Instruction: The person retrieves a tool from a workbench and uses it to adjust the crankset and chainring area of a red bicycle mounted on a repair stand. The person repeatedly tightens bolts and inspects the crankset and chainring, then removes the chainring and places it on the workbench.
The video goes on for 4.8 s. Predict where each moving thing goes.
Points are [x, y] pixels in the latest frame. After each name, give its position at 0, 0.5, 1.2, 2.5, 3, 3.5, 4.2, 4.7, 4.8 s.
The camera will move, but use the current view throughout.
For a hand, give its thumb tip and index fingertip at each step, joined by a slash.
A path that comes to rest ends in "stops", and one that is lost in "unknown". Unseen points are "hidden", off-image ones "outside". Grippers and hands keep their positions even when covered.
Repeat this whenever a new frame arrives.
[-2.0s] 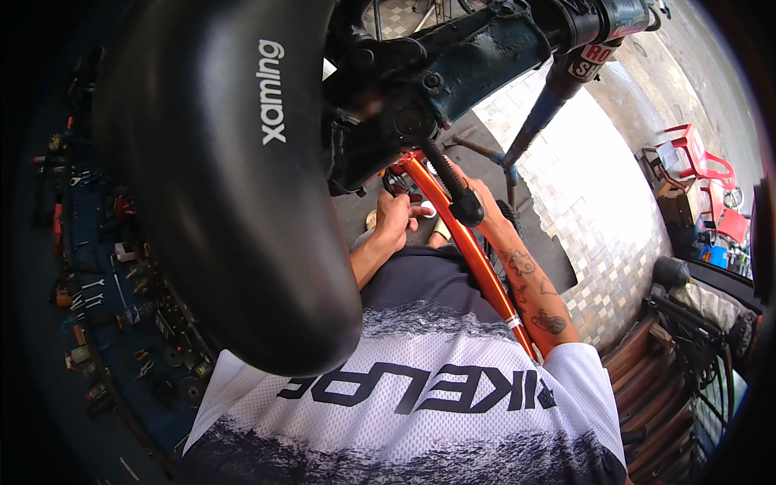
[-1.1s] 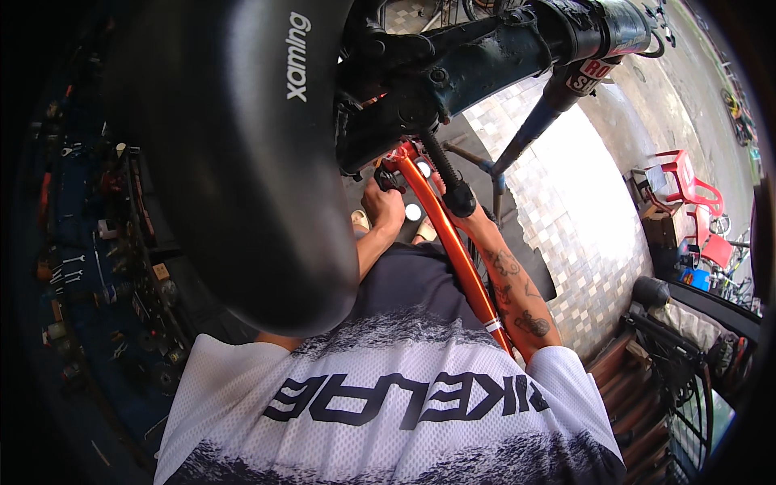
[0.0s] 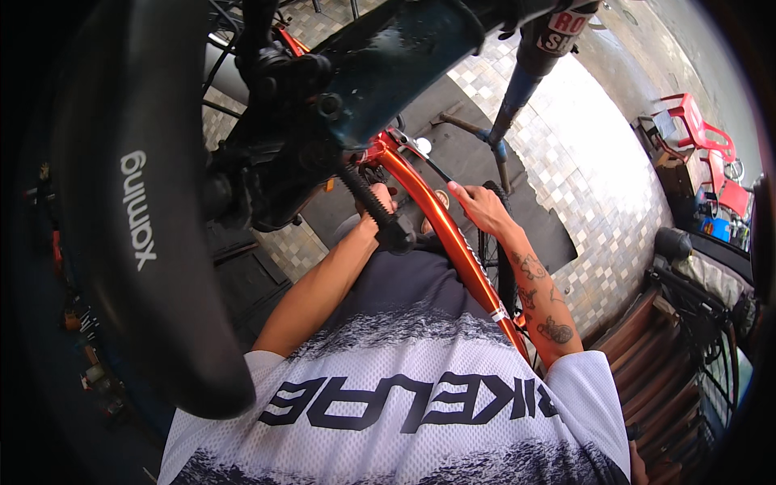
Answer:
ratchet wrench with dark blue handle: [436, 170] [429, 171] [455, 174] [443, 186] [442, 179] [438, 176] stops
left hand: [380, 189]/[383, 183] [371, 184]/[371, 175] [381, 173]/[386, 180] [330, 184]/[340, 179] [316, 172]/[334, 171] [384, 210]/[386, 205] [360, 182]/[361, 186] [340, 178]/[349, 166] [348, 191]/[358, 182]
right hand: [451, 189]/[461, 201] [456, 207]/[444, 185] [466, 195]/[489, 217] [456, 211]/[466, 217] [453, 201]/[462, 199] [449, 198]/[462, 206] [445, 197]/[465, 211] stops

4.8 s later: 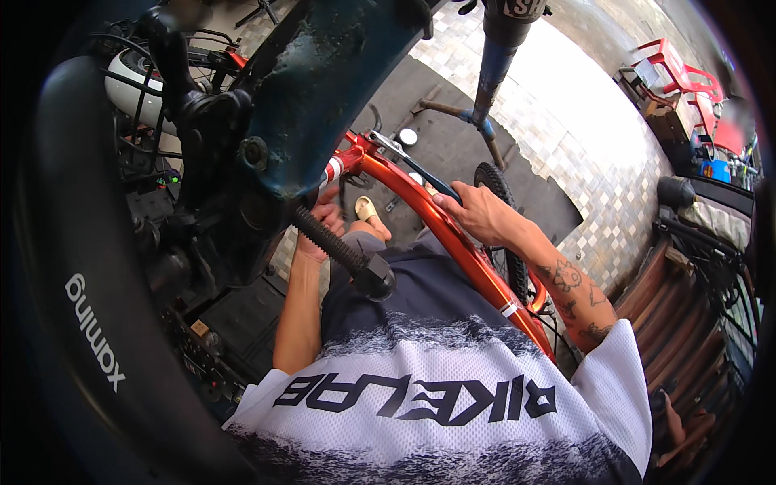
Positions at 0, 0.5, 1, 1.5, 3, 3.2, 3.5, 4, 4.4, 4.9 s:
ratchet wrench with dark blue handle: [422, 171] [423, 173] [424, 172] [424, 173] hidden hidden [208, 314] [251, 363] hidden hidden
left hand: [336, 202]/[344, 191] [336, 194]/[343, 184] [350, 208]/[356, 193] [332, 199]/[339, 180] [175, 255]/[176, 237] [185, 387]/[154, 340] [200, 316]/[206, 305] [241, 361]/[244, 365] [232, 369]/[237, 375] [330, 242]/[333, 227]

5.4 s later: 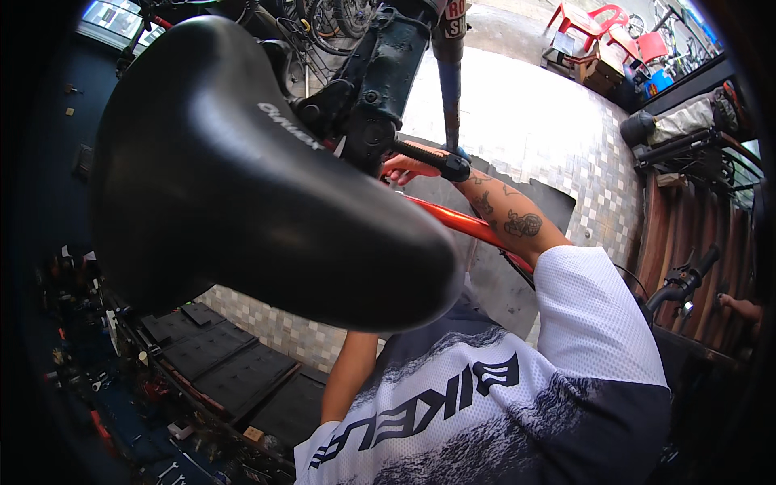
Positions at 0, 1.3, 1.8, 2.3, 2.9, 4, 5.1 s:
black crankset with chainring: hidden [381, 224] [391, 238] [387, 226] [404, 241] hidden [363, 249]
left hand: [392, 236]/[401, 236] [392, 246]/[398, 247] [393, 247]/[399, 246] [393, 245]/[399, 245] [395, 244]/[401, 245] [396, 249]/[403, 248] [393, 277]/[407, 280]
right hand: [379, 168]/[381, 174] [373, 187]/[382, 190] [372, 182]/[378, 185] [372, 175]/[380, 180] [373, 176]/[375, 181] [354, 168]/[366, 170] [393, 295]/[389, 279]

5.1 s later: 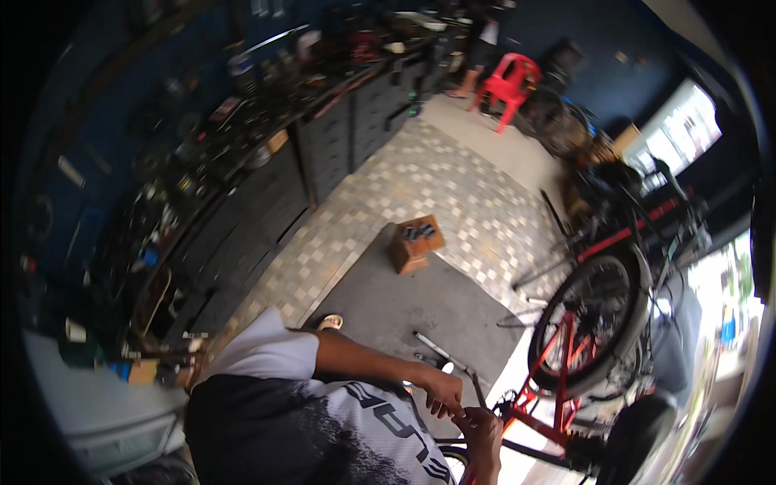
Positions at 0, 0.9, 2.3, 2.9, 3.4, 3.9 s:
ratchet wrench with dark blue handle: hidden [224, 183] outside outside [496, 449] [491, 438]
left hand: [461, 415]/[446, 417] [224, 163]/[215, 161] [441, 400]/[441, 399] [485, 401]/[476, 413] [481, 391]/[477, 401] [483, 394]/[476, 402]
right hand: [455, 419]/[466, 415] [349, 296]/[362, 285] outside outside [493, 450]/[487, 457] [488, 440]/[488, 439]

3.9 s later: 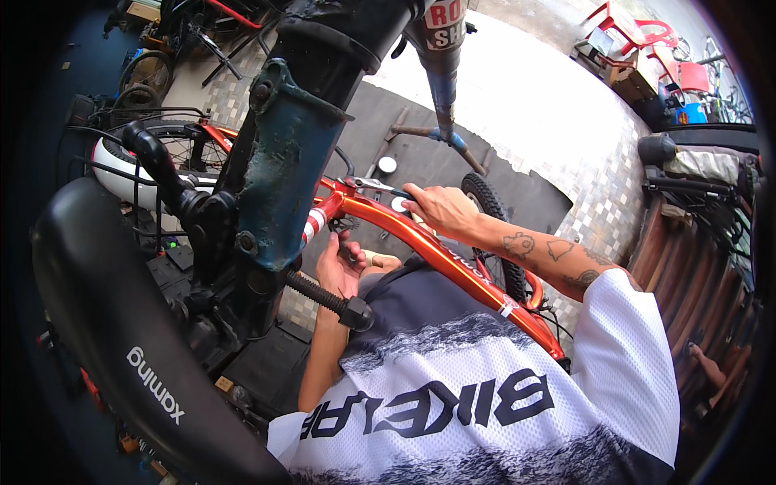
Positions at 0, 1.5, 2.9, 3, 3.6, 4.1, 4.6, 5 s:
ratchet wrench with dark blue handle: [407, 195] [393, 197] [392, 197] [388, 193] [376, 178] [374, 176] [426, 203] [432, 200]
black crankset with chainring: [343, 226] [350, 229] [350, 225] [349, 221] [342, 214] [343, 209] [346, 208] [342, 198]
left hand: [331, 234]/[347, 235] [310, 227]/[311, 219] [310, 226]/[316, 218] [317, 219]/[320, 210] [338, 219]/[348, 217] [336, 215]/[347, 214] [339, 210]/[348, 208] [325, 199]/[331, 194]
right hand: [406, 206]/[414, 194] [395, 212]/[397, 193] [411, 213]/[415, 204] [411, 209]/[410, 198] [392, 187]/[396, 184] [389, 190]/[388, 182] [386, 186]/[381, 182] [395, 185]/[393, 184]

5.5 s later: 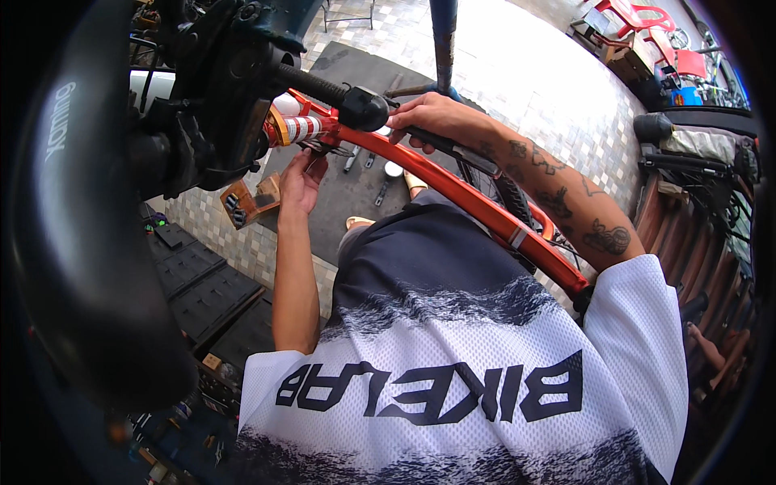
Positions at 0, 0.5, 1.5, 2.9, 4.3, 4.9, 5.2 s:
ratchet wrench with dark blue handle: [434, 141] [429, 131] [421, 136] [413, 133] [409, 126] [417, 130] [418, 132]
left hand: [305, 152]/[310, 146] [307, 148]/[306, 141] [316, 166]/[329, 170] [312, 177]/[321, 175] [289, 175]/[302, 164] [325, 175]/[337, 170] [318, 180]/[322, 180]
right hand: [389, 121]/[390, 131] [385, 118]/[393, 130] [384, 124]/[399, 142] [447, 144]/[459, 156] [445, 139]/[460, 149] [438, 142]/[459, 153] [437, 140]/[461, 155]

